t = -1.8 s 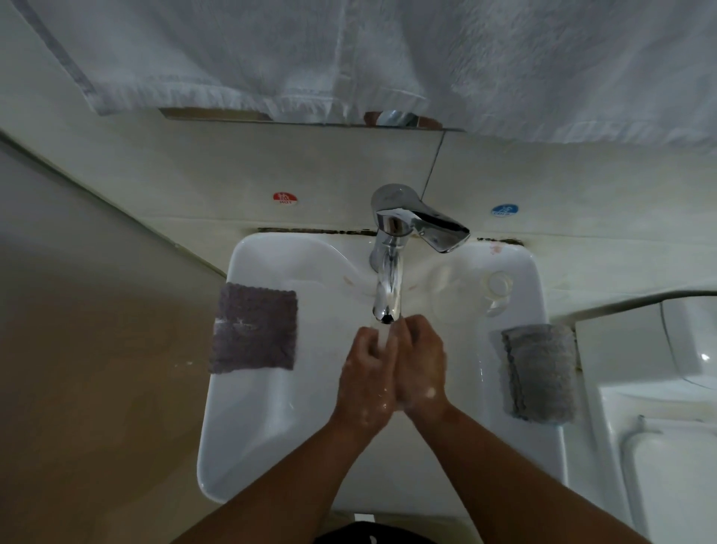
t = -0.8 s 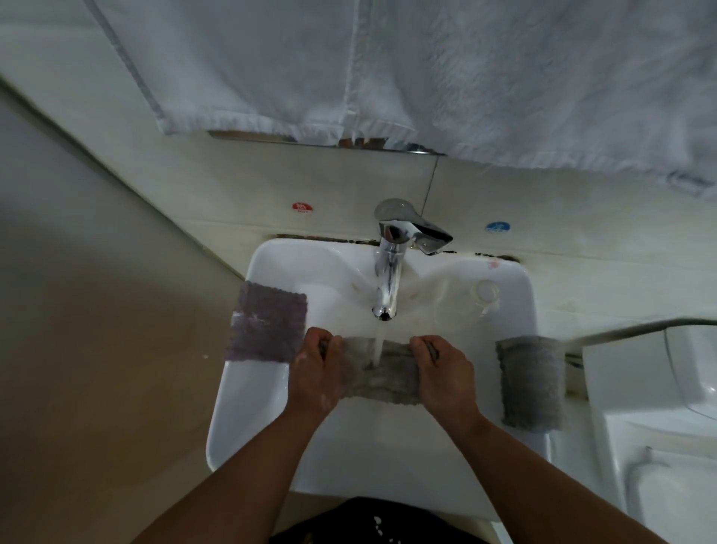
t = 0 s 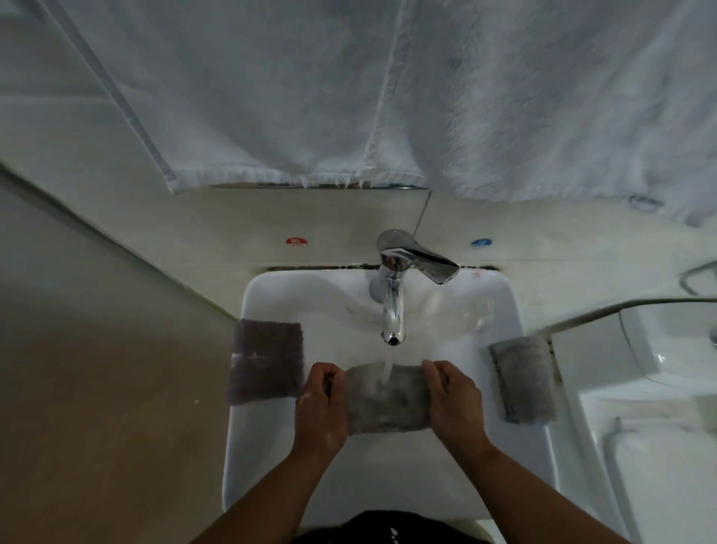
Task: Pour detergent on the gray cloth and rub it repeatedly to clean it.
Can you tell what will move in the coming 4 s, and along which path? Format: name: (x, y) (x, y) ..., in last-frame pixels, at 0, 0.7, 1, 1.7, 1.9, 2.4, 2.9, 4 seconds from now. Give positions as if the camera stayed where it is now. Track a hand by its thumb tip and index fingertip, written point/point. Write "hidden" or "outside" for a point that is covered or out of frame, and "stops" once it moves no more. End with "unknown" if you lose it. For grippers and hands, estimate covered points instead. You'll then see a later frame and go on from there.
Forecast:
gray cloth: (388, 397) (385, 392) (382, 381) (375, 355) (376, 358) (378, 365) (377, 392) hidden
left hand: (338, 372)/(342, 379) (355, 360)/(359, 366) (381, 341)/(384, 353) (373, 347)/(374, 346) (391, 355)/(380, 361) (372, 352)/(374, 336) (366, 351)/(376, 375) (370, 347)/(379, 349)
right hand: (429, 361)/(420, 375) (406, 352)/(392, 370) (383, 348)/(385, 363) (381, 351)/(377, 358) (374, 361)/(380, 363) (387, 347)/(381, 347) (383, 350)/(382, 371) (383, 351)/(380, 358)

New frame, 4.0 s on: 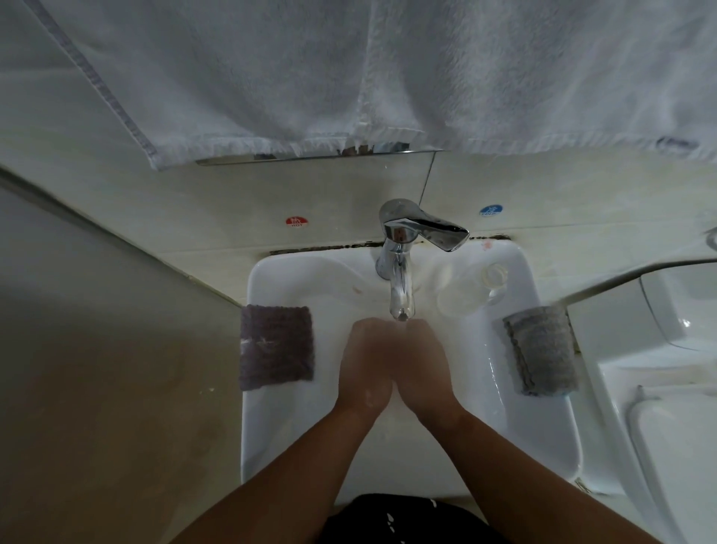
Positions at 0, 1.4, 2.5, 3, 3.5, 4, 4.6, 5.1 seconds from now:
gray cloth: hidden hidden (397, 365) (394, 368) (390, 341) hidden hidden (391, 349)
left hand: (379, 326)/(389, 327) (380, 320)/(392, 344) (362, 343)/(361, 343) (381, 321)/(393, 333) (377, 326)/(384, 314) (398, 338)/(394, 336) (381, 326)/(383, 336) (380, 327)/(382, 324)
right hand: (393, 329)/(390, 336) (388, 324)/(390, 348) (433, 321)/(428, 337) (399, 324)/(391, 335) (391, 330)/(393, 323) (383, 325)/(383, 344) (388, 326)/(390, 339) (390, 320)/(392, 323)

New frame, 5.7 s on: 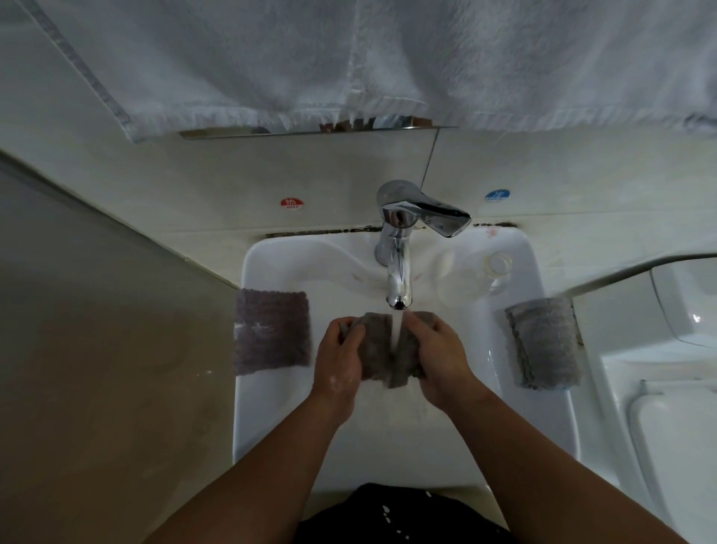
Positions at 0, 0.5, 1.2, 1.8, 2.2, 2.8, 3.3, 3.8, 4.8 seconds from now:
gray cloth: (389, 349) (389, 353) (382, 338) (377, 326) (379, 325) (381, 322) (380, 335) (388, 336) hidden
left hand: (362, 321)/(366, 321) (378, 316)/(388, 307) (395, 331)/(391, 334) (376, 317)/(381, 312) (382, 307)/(399, 330) (386, 322)/(388, 325) (373, 322)/(377, 311) (358, 314)/(365, 317) (379, 307)/(390, 310)
right hand: (405, 312)/(397, 322) (395, 317)/(389, 322) (390, 312)/(383, 342) (386, 319)/(376, 322) (396, 309)/(387, 336) (394, 314)/(391, 322) (383, 319)/(388, 304) (416, 305)/(413, 312) (389, 317)/(381, 320)

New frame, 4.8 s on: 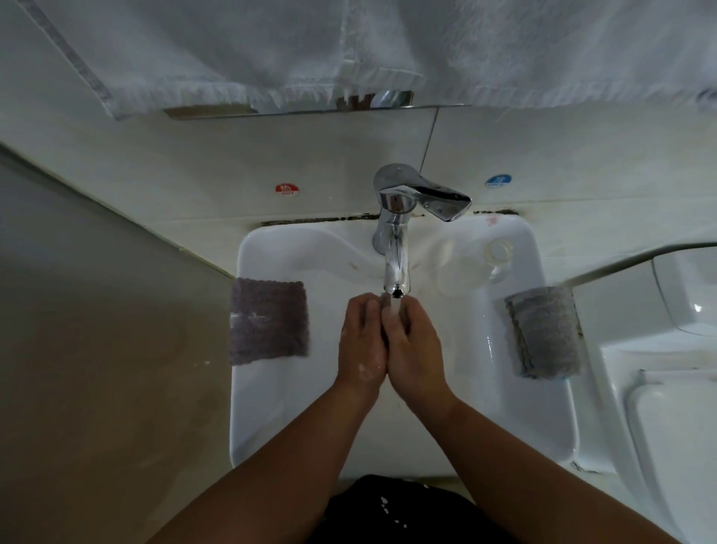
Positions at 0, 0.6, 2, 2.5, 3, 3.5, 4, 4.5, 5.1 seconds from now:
gray cloth: hidden hidden (426, 329) (430, 281) (415, 335) hidden hidden hidden hidden
chrome faucet lever: (425, 193) (425, 193) (425, 193) (423, 193) (429, 208) stops
left hand: (377, 296)/(388, 299) (371, 303)/(379, 309) (412, 288)/(427, 299) (415, 226)/(428, 234) (391, 320)/(408, 335) (388, 314)/(405, 330) (388, 314)/(405, 331) (381, 312)/(397, 335) (381, 315)/(392, 340)
right hand: (387, 306)/(379, 309) (382, 296)/(383, 314) (429, 289)/(420, 298) (437, 225)/(424, 232) (408, 331)/(401, 324) (404, 313)/(395, 344) (402, 324)/(400, 319) (396, 318)/(395, 327) (394, 315)/(393, 334)

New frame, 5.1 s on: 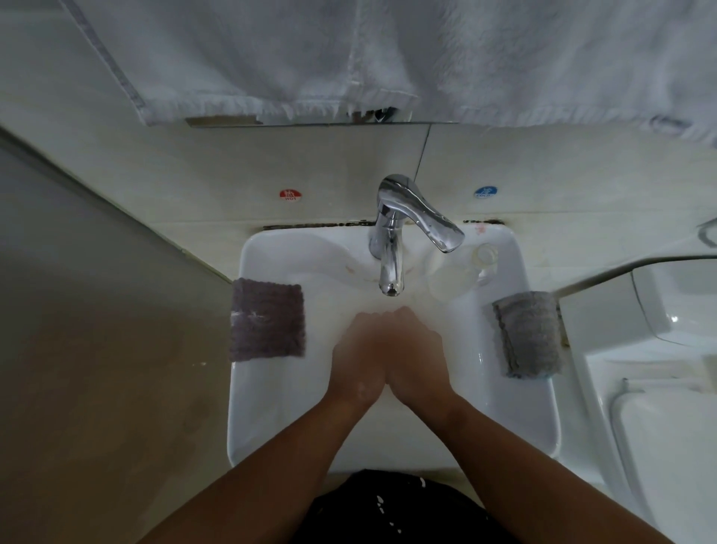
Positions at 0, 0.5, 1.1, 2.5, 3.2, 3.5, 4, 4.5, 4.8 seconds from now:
gray cloth: hidden hidden hidden (380, 366) (383, 380) (381, 357) stops
left hand: (376, 313)/(386, 337) (368, 318)/(390, 341) (360, 322)/(379, 352) (344, 351)/(332, 351) (345, 365)/(351, 340) (336, 351)/(339, 328) (321, 371)/(328, 355) (330, 389)/(334, 382) (333, 396)/(333, 384)
right hand: (388, 314)/(387, 332) (383, 324)/(381, 338) (379, 359)/(379, 347) (408, 345)/(423, 357) (419, 358)/(427, 351) (416, 346)/(421, 325) (420, 371)/(418, 358) (427, 362)/(425, 358) (435, 380)/(427, 368)

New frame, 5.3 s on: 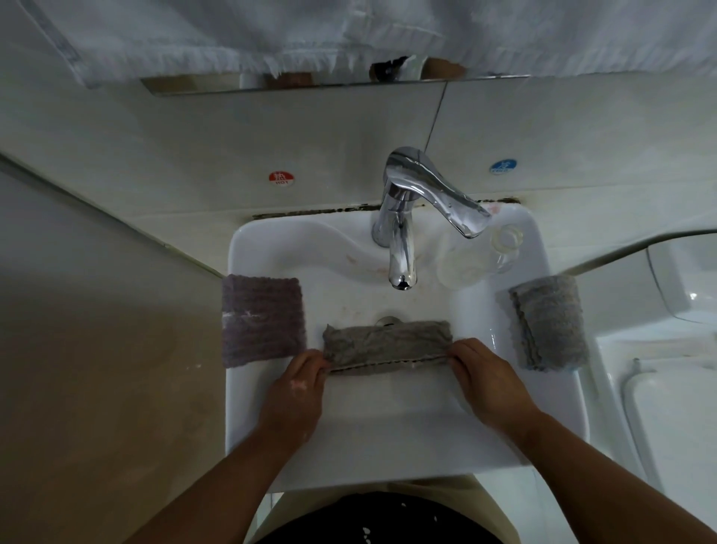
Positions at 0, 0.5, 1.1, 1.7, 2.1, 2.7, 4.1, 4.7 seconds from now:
gray cloth: (388, 348) (389, 364) (389, 357) (387, 357) (384, 355) (381, 353) (403, 364) (562, 328)
left hand: (322, 369)/(326, 368) (320, 344)/(323, 335) (318, 371)/(329, 339) (330, 377)/(328, 337) (328, 375)/(332, 330) (373, 367)/(367, 325) (374, 326)/(373, 341) (520, 287)/(515, 298)
right hand: (453, 359)/(448, 360) (448, 332)/(443, 327) (439, 370)/(434, 339) (444, 360)/(461, 334) (437, 359)/(441, 358) (398, 366)/(392, 320) (425, 332)/(423, 333) (597, 291)/(588, 313)

